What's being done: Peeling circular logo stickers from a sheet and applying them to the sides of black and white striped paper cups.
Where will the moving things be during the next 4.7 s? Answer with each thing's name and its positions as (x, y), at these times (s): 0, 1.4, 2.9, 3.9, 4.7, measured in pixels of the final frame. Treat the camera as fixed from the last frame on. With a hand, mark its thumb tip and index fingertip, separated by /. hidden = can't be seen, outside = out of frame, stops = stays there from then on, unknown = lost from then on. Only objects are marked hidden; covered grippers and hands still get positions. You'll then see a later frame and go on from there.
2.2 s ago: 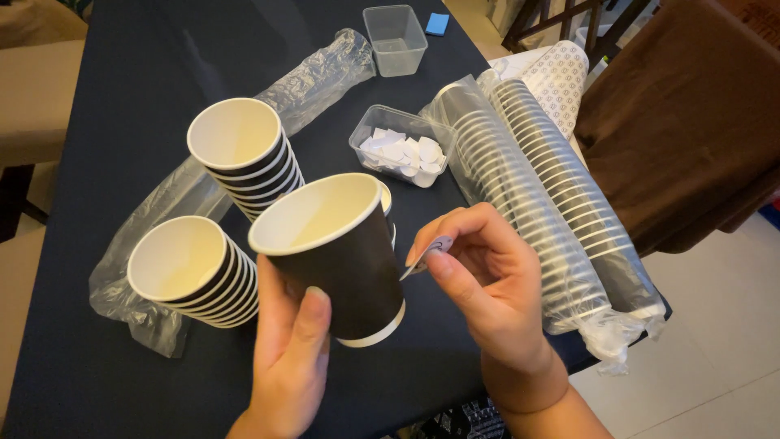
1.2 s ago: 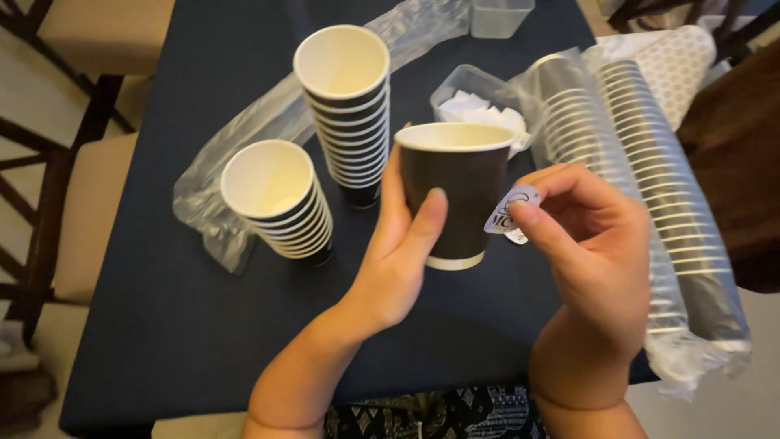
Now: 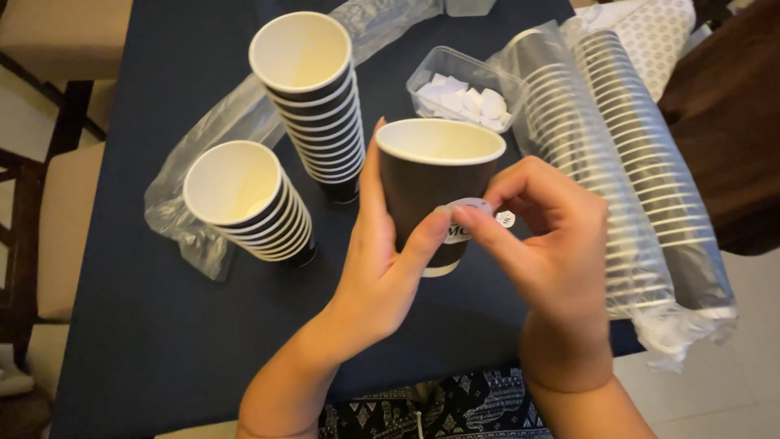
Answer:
black paper cup with white rim: (436, 189) (419, 206) (228, 175) stops
round MC Coffee logo sticker: (464, 219) (436, 232) hidden hidden hidden
round white backing paper: hidden hidden hidden (497, 172) (441, 206)
left hand: (439, 210)/(381, 124) (404, 224)/(381, 137) (243, 174)/(15, 130) (283, 233)/(220, 173) (425, 231)/(425, 188)
right hand: (458, 205)/(488, 219) (477, 208)/(484, 205) (504, 203)/(509, 194) (500, 181)/(497, 177) (469, 210)/(465, 214)

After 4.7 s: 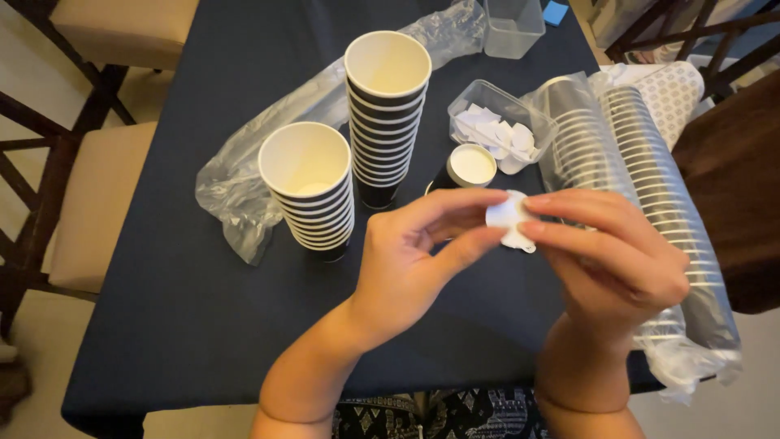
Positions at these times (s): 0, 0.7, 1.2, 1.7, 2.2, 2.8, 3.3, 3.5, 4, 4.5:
round MC Coffee logo sticker: hidden (540, 234) (511, 233) (548, 183) (534, 220) (511, 217) (490, 203) (489, 207) (493, 216) (499, 226)
left hand: (496, 233)/(497, 196) (487, 218)/(488, 184) (449, 239)/(463, 219) (498, 242)/(506, 230) (499, 231)/(502, 231) (508, 225)/(511, 211) (488, 219)/(488, 188) (493, 222)/(492, 193) (504, 229)/(505, 203) (509, 239)/(512, 209)
right hand: (534, 220)/(529, 224) (579, 134)/(587, 128) (505, 231)/(510, 206) (538, 177)/(532, 161) (532, 213)/(536, 210) (523, 214)/(522, 212) (509, 217)/(507, 217) (510, 219)/(509, 220) (516, 219)/(513, 221) (520, 236)/(516, 234)

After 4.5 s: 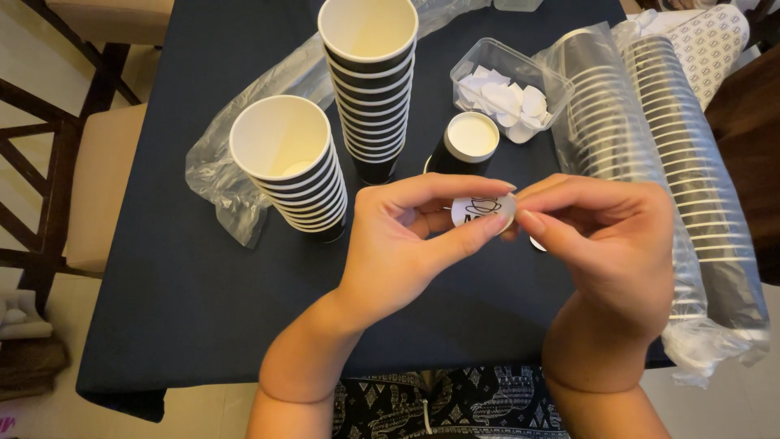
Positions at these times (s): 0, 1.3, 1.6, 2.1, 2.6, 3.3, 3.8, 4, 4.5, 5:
black paper cup with white rim: (464, 146) (464, 146) (464, 146) (464, 146) (464, 146) (464, 146) (464, 146) (461, 143) (507, 157) (657, 70)
round MC Coffee logo sticker: (483, 212) (493, 219) (503, 203) (510, 216) (462, 155) (483, 135) (486, 49) (460, 64) (525, 29) outside
left hand: (501, 223)/(505, 189) (508, 234)/(511, 199) (511, 213)/(512, 184) (524, 227)/(529, 197) (428, 181)/(431, 177) (479, 177)/(469, 158) (445, 216)/(419, 173) (451, 229)/(414, 184) (487, 217)/(465, 139) (495, 190)/(439, 116)
right hand: (517, 217)/(513, 215) (533, 225)/(528, 232) (529, 208)/(532, 213) (531, 221)/(528, 223) (669, 76)/(662, 89) (564, 112)/(503, 136) (450, 146)/(491, 80) (432, 156)/(466, 75) (462, 150)/(522, 58) (575, 137)/outside

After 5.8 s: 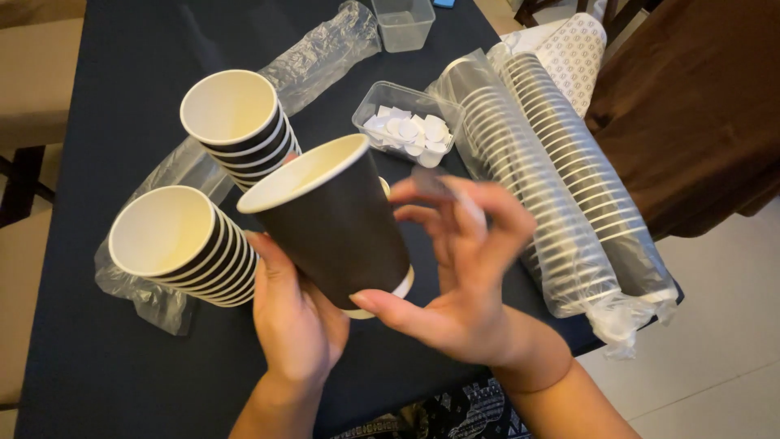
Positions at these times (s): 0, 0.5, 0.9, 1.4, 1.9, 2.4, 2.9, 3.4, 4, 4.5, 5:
black paper cup with white rim: (335, 227) (334, 207) (370, 201) (376, 220) (382, 231) (383, 229) (393, 235) (240, 214) (117, 185) (153, 229) (153, 229)
round MC Coffee logo sticker: (448, 195) (429, 190) (436, 231) (426, 241) (417, 258) (410, 256) (403, 250) (273, 235) (165, 194) hidden hidden
round MC Coffee logo sticker: (467, 253) (467, 253) (467, 253) (467, 253) (467, 253) (467, 253) (467, 253) (467, 253) (469, 255) (451, 236) (331, 259)
left hand: (254, 237)/(289, 170) (343, 296)/(278, 172) (368, 235)/(346, 165) (354, 231)/(337, 161) (355, 236)/(349, 173) (400, 261)/(350, 176) (364, 251)/(354, 177) (248, 262)/(137, 212) (157, 192)/outside (144, 263)/(0, 259) (335, 240)/(347, 237)
right hand: (359, 294)/(461, 203) (368, 276)/(456, 197) (457, 217)/(462, 215) (440, 228)/(447, 229) (423, 248)/(436, 248) (422, 243)/(438, 243) (419, 235)/(481, 192) (549, 194)/(552, 158) (479, 263)/(476, 260) (456, 230)/(469, 232) (438, 197)/(439, 194)

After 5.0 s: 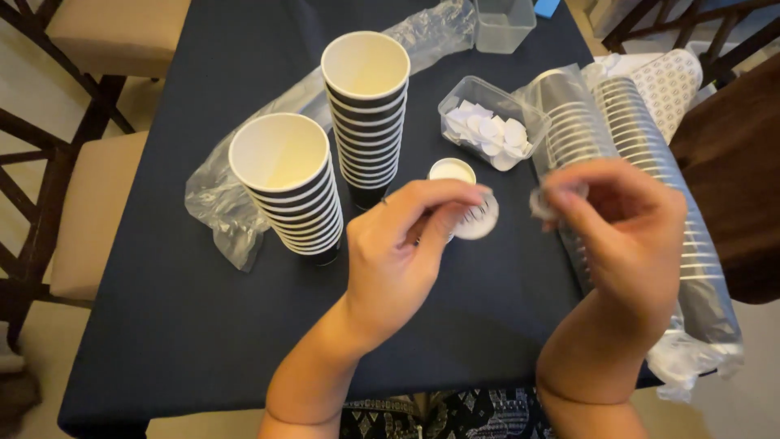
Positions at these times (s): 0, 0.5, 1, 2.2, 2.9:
round MC Coffee logo sticker: (474, 215) (482, 199) (492, 205) (498, 219) (507, 204)
round MC Coffee logo sticker: (555, 200) (501, 230) (501, 230) hidden hidden
left hand: (464, 202)/(477, 201) (485, 206)/(495, 179) (498, 222)/(494, 189) (509, 238)/(504, 210) (521, 233)/(520, 200)
right hand: (548, 188)/(550, 186) (510, 210)/(502, 194) (518, 218)/(514, 218) (529, 233)/(526, 232) (534, 221)/(533, 221)

